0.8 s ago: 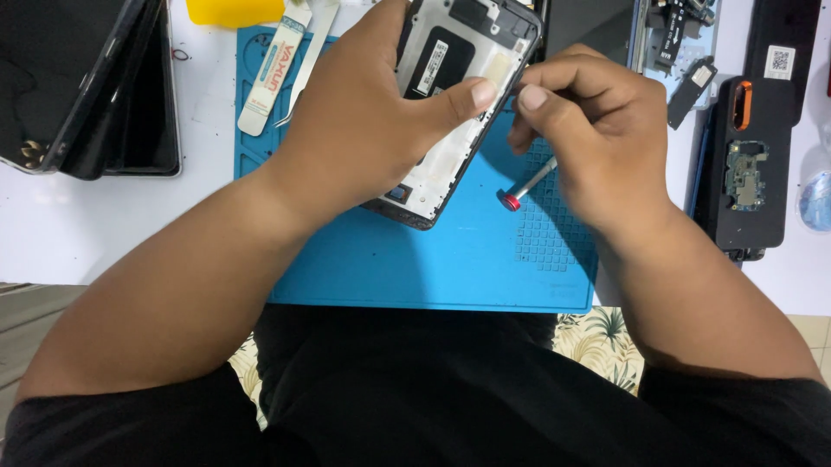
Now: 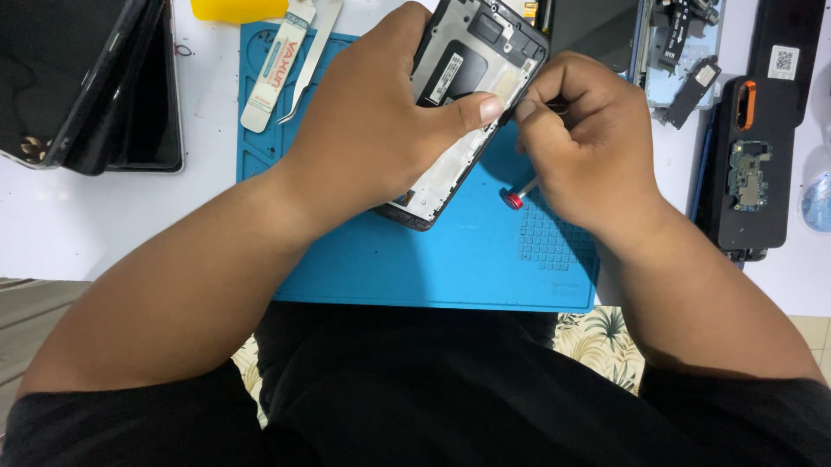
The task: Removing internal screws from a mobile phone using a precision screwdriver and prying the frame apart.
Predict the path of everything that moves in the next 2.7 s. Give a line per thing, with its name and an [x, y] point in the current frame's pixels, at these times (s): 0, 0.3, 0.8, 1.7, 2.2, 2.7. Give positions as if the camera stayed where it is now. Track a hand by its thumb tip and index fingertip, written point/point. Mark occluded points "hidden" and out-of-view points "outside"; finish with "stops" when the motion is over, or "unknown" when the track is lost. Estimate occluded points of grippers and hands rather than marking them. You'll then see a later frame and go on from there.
left hand: [493, 100]/[451, 56] [490, 96]/[447, 61] [489, 89]/[451, 28] [495, 93]/[455, 60] [491, 95]/[452, 71] [491, 88]/[462, 33]
right hand: [530, 109]/[527, 125] [531, 105]/[527, 125] [531, 92]/[519, 114] [532, 87]/[530, 116] [537, 94]/[537, 119] [519, 86]/[520, 113]

